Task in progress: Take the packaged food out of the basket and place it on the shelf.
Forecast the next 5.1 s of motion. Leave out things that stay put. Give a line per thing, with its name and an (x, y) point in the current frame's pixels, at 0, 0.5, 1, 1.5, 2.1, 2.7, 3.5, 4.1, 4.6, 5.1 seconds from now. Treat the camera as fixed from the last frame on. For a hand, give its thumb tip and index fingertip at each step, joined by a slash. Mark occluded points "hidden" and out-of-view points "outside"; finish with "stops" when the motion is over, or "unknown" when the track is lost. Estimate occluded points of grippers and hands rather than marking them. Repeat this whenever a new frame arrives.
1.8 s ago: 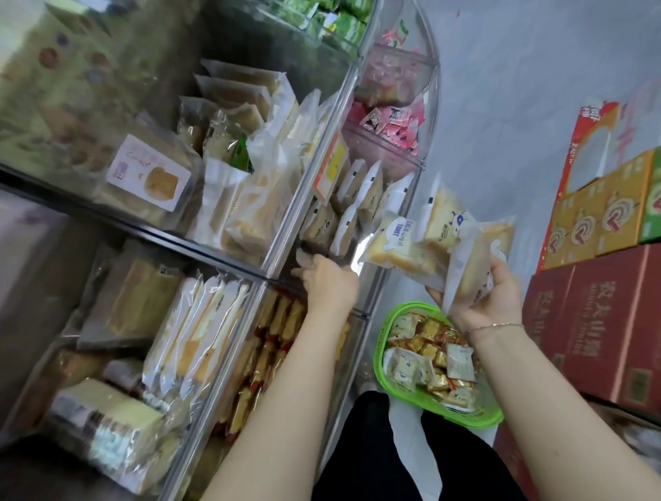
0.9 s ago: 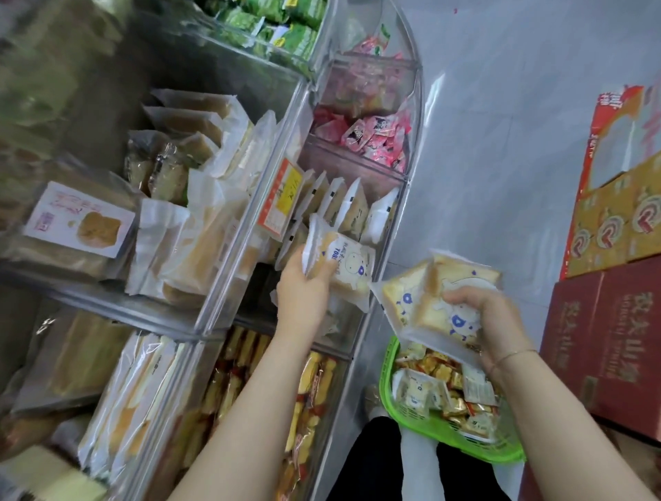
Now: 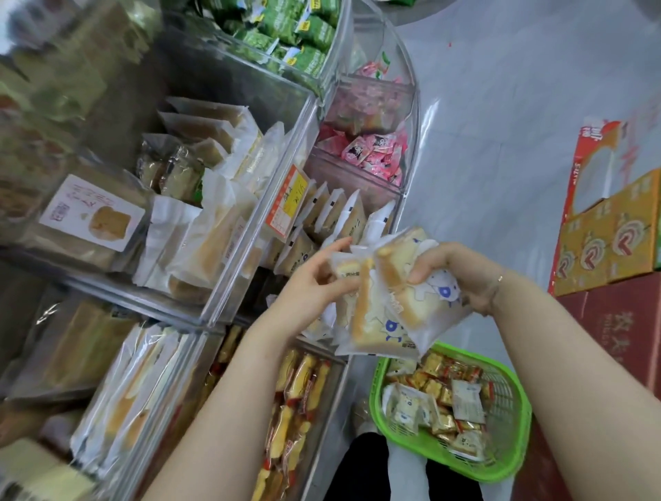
toast packet with cow print: (346, 279) (339, 267) (343, 277) hidden hidden hidden (316, 270) stops
toast packet with cow print: (374, 315) (389, 262) (368, 273) (336, 278) (350, 271) (344, 270) (335, 269) stops
toast packet with cow print: (423, 286) (436, 261) (415, 280) (422, 267) (396, 263) (362, 264) (355, 277) (353, 282) (351, 283) (346, 295)
left hand: (362, 282)/(359, 243) (330, 277)/(325, 275) (334, 263)/(337, 281) (323, 266)/(323, 266) (346, 259)/(333, 258) (339, 262)/(351, 263) (329, 305)/(335, 305) (339, 293)/(342, 287) (330, 268)/(334, 272) (331, 280)/(326, 282)
right hand: (413, 289)/(396, 283) (426, 253)/(432, 247) (411, 273)/(407, 260) (411, 252)/(412, 239) (406, 254)/(409, 249) (376, 268)/(378, 255) (366, 269)/(367, 262) (354, 268)/(346, 256) (356, 280)/(353, 271) (352, 296)/(351, 281)

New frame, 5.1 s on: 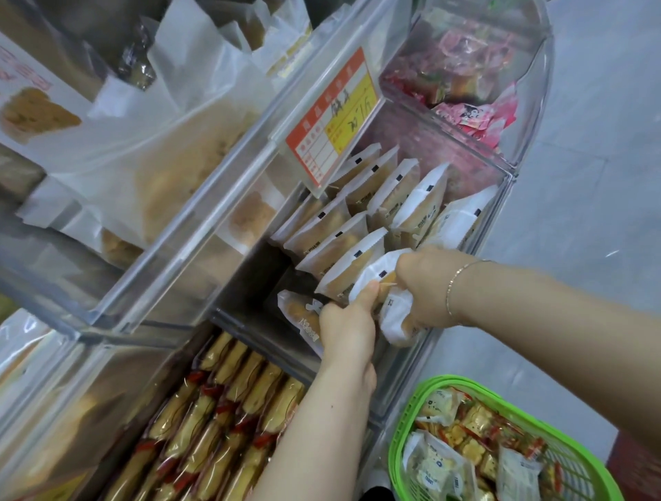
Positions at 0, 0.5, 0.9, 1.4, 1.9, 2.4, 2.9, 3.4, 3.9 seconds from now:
toast packet with cow print: (399, 313) (410, 303) (423, 286) (418, 297) (411, 299) (422, 292) (433, 285) stops
toast packet with cow print: (301, 317) (301, 317) (301, 317) (301, 317) (301, 317) (301, 317) (301, 317) (301, 317) (355, 352)
left hand: (376, 285)/(366, 287) (400, 281)/(400, 287) (422, 306)/(398, 296) (361, 290)/(372, 275) (327, 276)/(339, 275) (324, 264)/(342, 259) (286, 260)/(292, 265) (304, 222)/(318, 227) (325, 326)/(294, 287)
right hand: (407, 316)/(408, 292) (405, 309)/(404, 276) (423, 250)/(405, 261) (404, 269)/(394, 254) (379, 313)/(390, 267) (439, 280)/(412, 278) (379, 261)/(408, 243) (441, 219)/(429, 199) (438, 265)/(424, 250)

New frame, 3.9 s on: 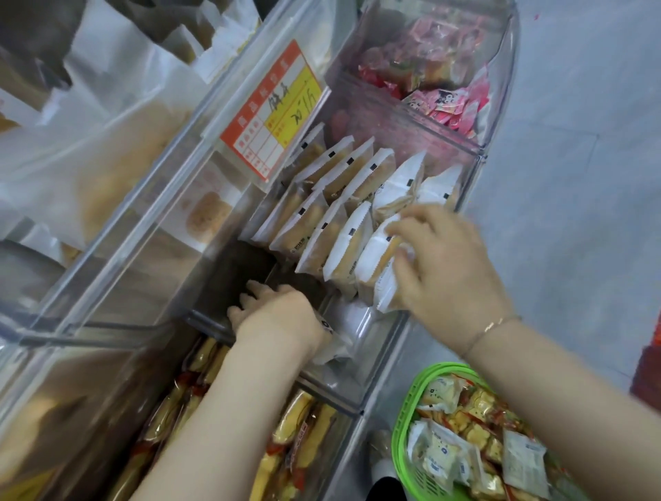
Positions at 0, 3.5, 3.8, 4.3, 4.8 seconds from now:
toast packet with cow print: (330, 341) (243, 270) (262, 284) stops
left hand: (307, 319)/(275, 283) (294, 304)/(294, 258) (589, 386)/(598, 378) (475, 435)/(469, 418) (443, 461)/(442, 427)
right hand: (406, 250)/(393, 236) (304, 346)/(288, 331) (587, 409)/(566, 381) (551, 475)/(553, 458) (519, 467)/(547, 446)

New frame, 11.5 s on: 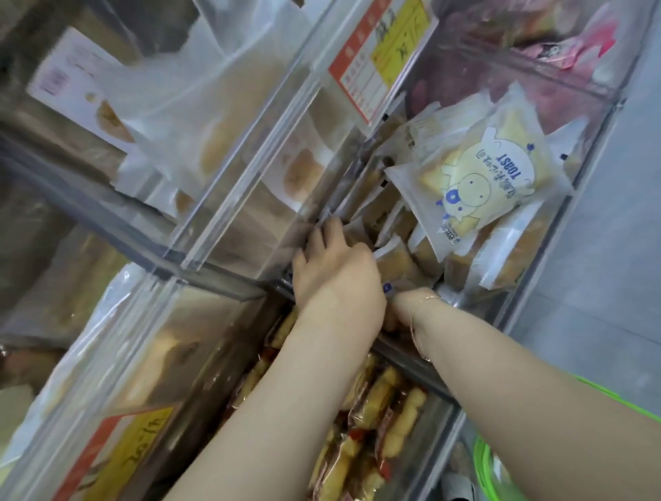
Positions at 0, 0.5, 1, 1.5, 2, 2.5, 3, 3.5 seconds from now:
toast packet with cow print: (480, 176) (480, 176) (480, 176) (475, 177) (427, 294) (393, 272) (397, 272) hidden
toast packet with cow print: (439, 126) (439, 126) (439, 126) (439, 126) (439, 126) (439, 126) (439, 126) (461, 146)
toast packet with cow print: (356, 236) (334, 233) (337, 237) (340, 242) stops
toast packet with cow print: hidden (375, 256) (369, 233) (357, 241) stops
left hand: (370, 273)/(355, 251) (357, 261)/(339, 252) (377, 267)/(345, 224) (456, 206)/(422, 201) (394, 282)/(374, 247) (361, 288)/(368, 245) (373, 271)/(360, 257) (464, 213)/(440, 131)

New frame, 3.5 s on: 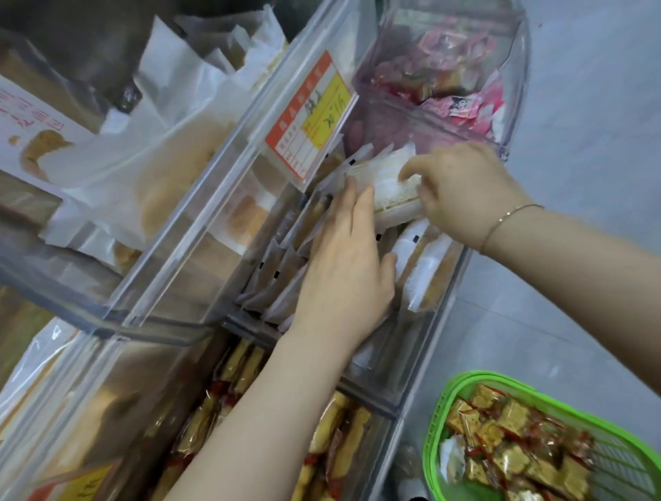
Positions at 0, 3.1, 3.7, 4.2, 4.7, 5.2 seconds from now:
toast packet with cow print: (387, 188) (371, 309) hidden hidden hidden (359, 315)
toast packet in frosted wrapper: (451, 458) hidden hidden (446, 459) (506, 448) outside
left hand: (391, 248)/(368, 179) (343, 325)/(332, 289) (526, 471)/(530, 472) (458, 468)/(447, 439) (516, 434)/(512, 448) (645, 435)/outside
right hand: (425, 183)/(397, 164) (352, 340)/(343, 360) (631, 500)/(616, 495) outside outside outside

